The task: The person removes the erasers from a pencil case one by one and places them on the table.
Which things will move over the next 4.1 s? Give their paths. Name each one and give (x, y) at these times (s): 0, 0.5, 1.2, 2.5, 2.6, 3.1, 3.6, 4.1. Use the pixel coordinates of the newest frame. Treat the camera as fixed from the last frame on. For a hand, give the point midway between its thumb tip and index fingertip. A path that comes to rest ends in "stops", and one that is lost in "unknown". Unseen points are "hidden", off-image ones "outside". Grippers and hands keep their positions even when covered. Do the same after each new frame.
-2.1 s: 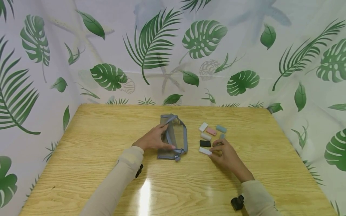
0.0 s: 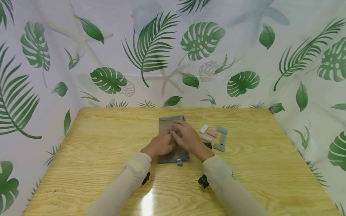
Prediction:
left hand: (184, 133) (184, 137) (180, 140) stops
right hand: (177, 127) (178, 129) (181, 133) (180, 135) unknown

